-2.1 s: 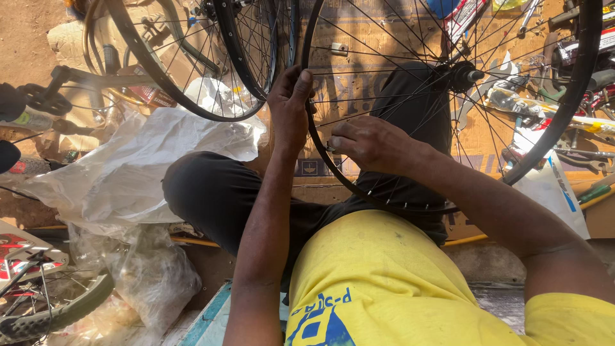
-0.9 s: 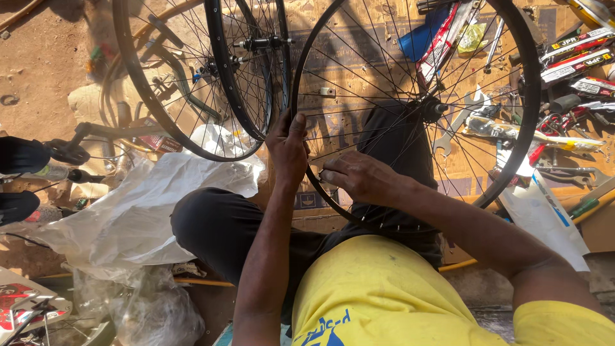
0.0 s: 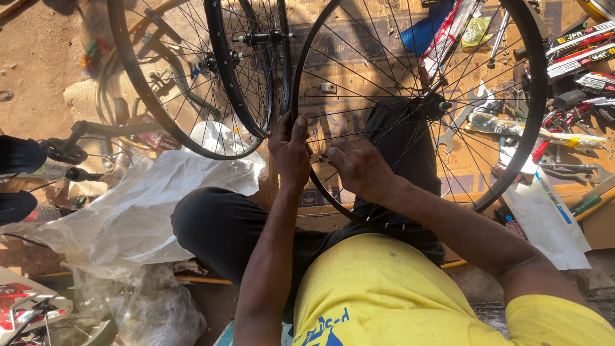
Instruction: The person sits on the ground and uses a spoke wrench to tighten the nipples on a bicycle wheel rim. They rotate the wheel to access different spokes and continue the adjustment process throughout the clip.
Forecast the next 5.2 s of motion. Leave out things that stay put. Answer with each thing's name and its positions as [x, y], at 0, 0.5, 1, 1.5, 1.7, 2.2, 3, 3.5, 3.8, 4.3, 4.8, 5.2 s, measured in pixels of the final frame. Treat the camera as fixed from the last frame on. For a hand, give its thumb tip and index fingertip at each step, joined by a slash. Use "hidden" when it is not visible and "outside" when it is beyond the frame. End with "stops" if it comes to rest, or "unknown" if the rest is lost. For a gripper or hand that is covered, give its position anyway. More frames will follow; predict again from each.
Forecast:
round metal spoke wrench: [325, 158] [321, 172] [321, 174] [324, 174] [321, 172] [321, 171] [327, 170] [325, 173] [327, 183] [317, 172] [327, 179] [326, 172]
right hand: [334, 160]/[328, 153] [325, 183]/[325, 174] [326, 179]/[323, 167] [336, 189]/[330, 176] [326, 184]/[323, 166] [323, 176]/[308, 158] [329, 172]/[326, 164] [325, 171]/[330, 172] [331, 189]/[331, 180] [322, 179]/[317, 165] [338, 182]/[327, 165] [334, 186]/[330, 181]

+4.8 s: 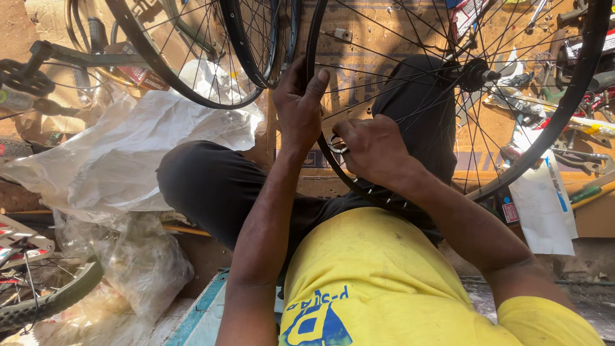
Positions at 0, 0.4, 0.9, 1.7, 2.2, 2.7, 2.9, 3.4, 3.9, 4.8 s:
black spoked bicycle wheel: [463, 74] [468, 62] [458, 60] [448, 53] [445, 46] [452, 47] [451, 52] [449, 49] [451, 41] [445, 42]
round metal spoke wrench: [337, 144] [341, 139] [336, 133] [334, 126] [336, 129] [338, 133] [333, 128] [341, 124] hidden hidden
left hand: [325, 71]/[317, 53] [325, 64]/[322, 50] [316, 68]/[310, 57] [309, 59]/[307, 56] [298, 55]/[305, 51] [299, 57]/[305, 53] [301, 57]/[307, 55] [307, 55]/[308, 51] stops
right hand: [350, 149]/[339, 129] [348, 155]/[345, 149] [339, 146]/[325, 119] [339, 127]/[338, 116] [326, 136]/[331, 134] [338, 137]/[326, 110] [342, 128]/[334, 121] [345, 125]/[335, 112] [328, 135]/[332, 129] [338, 124]/[337, 122]

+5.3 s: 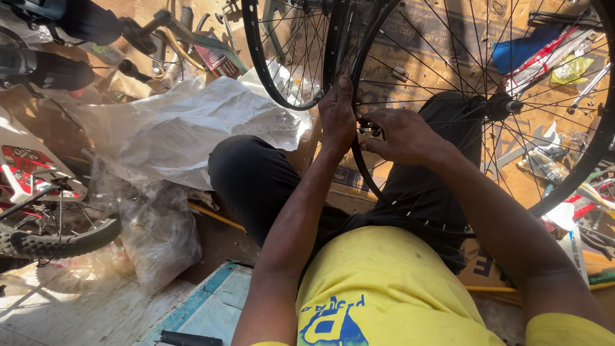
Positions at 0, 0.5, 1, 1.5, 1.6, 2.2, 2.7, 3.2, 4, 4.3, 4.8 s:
round metal spoke wrench: [367, 128] [366, 126] [372, 127] [374, 143] [369, 141] [365, 140] [368, 144] [365, 140] [362, 137] [358, 127] [365, 140]
left hand: [344, 79]/[357, 100] [338, 82]/[355, 101] [353, 92]/[357, 93] [341, 85]/[351, 103] [341, 86]/[351, 104] [337, 86]/[354, 102] [363, 92]/[364, 87] [364, 85]/[368, 88] [362, 88]/[366, 85] [360, 86]/[364, 81] [369, 90]/[370, 79]
right hand: [366, 146]/[368, 121] [378, 138]/[369, 122] [370, 134]/[374, 122] [385, 142]/[375, 128] [382, 138]/[371, 128] [369, 146]/[372, 135] [370, 141]/[368, 134] [370, 138]/[374, 142] [367, 154]/[364, 135] [357, 137]/[362, 138] [364, 153]/[358, 136]

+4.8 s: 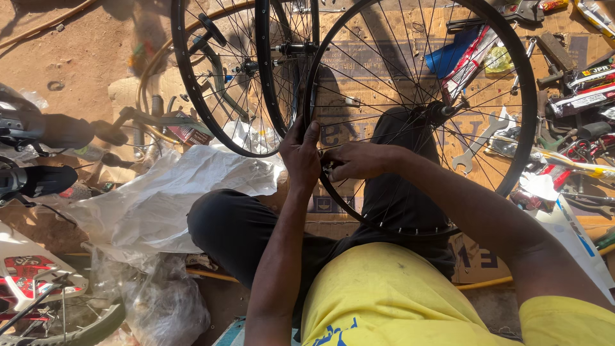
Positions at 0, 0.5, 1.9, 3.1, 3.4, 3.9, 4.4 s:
black spoked bicycle wheel: [427, 112] [431, 115] [437, 121] [434, 116] [437, 118] [439, 118] [442, 115]
round metal spoke wrench: [328, 166] [327, 164] [327, 165] [331, 161] [329, 165] [334, 164] [332, 153]
left hand: [315, 124]/[315, 113] [310, 121]/[314, 118] [308, 126]/[315, 120] [304, 119]/[318, 135] [308, 121]/[313, 116] [317, 120]/[314, 109] [319, 119]/[325, 114]
right hand: [329, 178]/[321, 164] [327, 161]/[333, 157] [333, 177]/[329, 159] [340, 178]/[339, 155] [339, 163]/[341, 160] [340, 181]/[341, 159] [340, 166]/[342, 156]

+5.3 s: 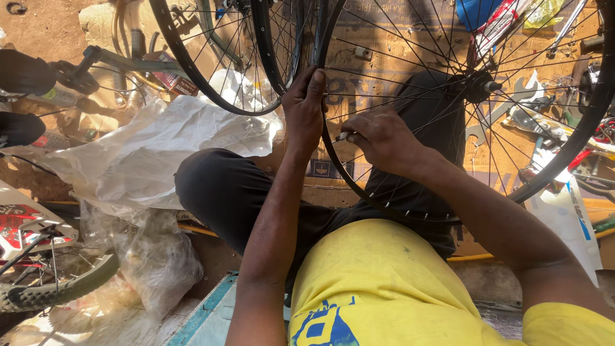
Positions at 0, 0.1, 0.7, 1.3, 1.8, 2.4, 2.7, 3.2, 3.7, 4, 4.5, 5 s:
black spoked bicycle wheel: [470, 86] [470, 86] [465, 82] [467, 81] [466, 80] [465, 83] [466, 82] [466, 88] [467, 90] [472, 92] [475, 96] [491, 94]
round metal spoke wrench: [343, 136] [340, 138] [335, 132] [347, 136] [346, 139] [345, 146] [347, 148] [352, 139] [340, 104] [333, 81] [320, 42] [320, 42]
left hand: [318, 77]/[325, 70] [318, 77]/[327, 73] [319, 78]/[323, 70] [314, 73]/[330, 79] [330, 78]/[327, 66] [334, 84]/[328, 71] [324, 83]/[324, 74] [311, 83]/[323, 82] [325, 85]/[327, 74] [309, 82]/[329, 83] [311, 90]/[323, 98] [316, 59]/[314, 46]
right hand: [350, 138]/[345, 128] [338, 138]/[337, 127] [338, 140]/[338, 138] [346, 150]/[339, 135] [342, 139]/[346, 128] [339, 140]/[350, 141] [342, 149]/[352, 143] [357, 142]/[357, 137] [354, 132]/[360, 126] [347, 131]/[354, 123] [344, 124]/[352, 117] [361, 126]/[361, 117]

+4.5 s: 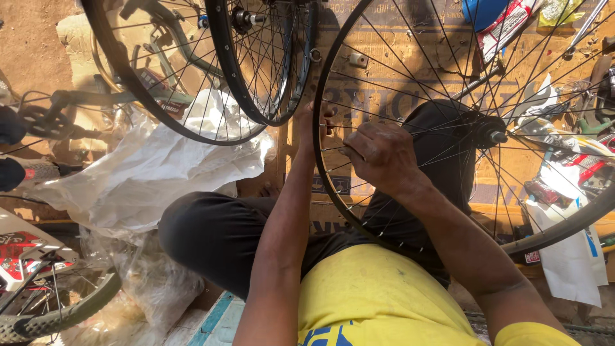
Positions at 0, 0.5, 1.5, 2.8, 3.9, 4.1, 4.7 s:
black spoked bicycle wheel: [480, 130] [498, 131] [469, 123] [455, 116] [469, 113] [474, 112] [480, 113]
round metal spoke wrench: [315, 55] [315, 55] [293, 169] hidden [332, 162] [333, 168] [341, 169]
left hand: [312, 101]/[325, 108] [318, 64]/[316, 52] [286, 172]/[290, 160] [301, 112]/[316, 108] [322, 107]/[329, 100] [326, 104]/[334, 110] [328, 106]/[336, 104]
right hand: [344, 150]/[352, 144] [361, 154]/[361, 146] [327, 173]/[336, 151] [347, 151]/[337, 145] [341, 165]/[336, 146] [341, 166]/[341, 152] [344, 159]/[342, 147]

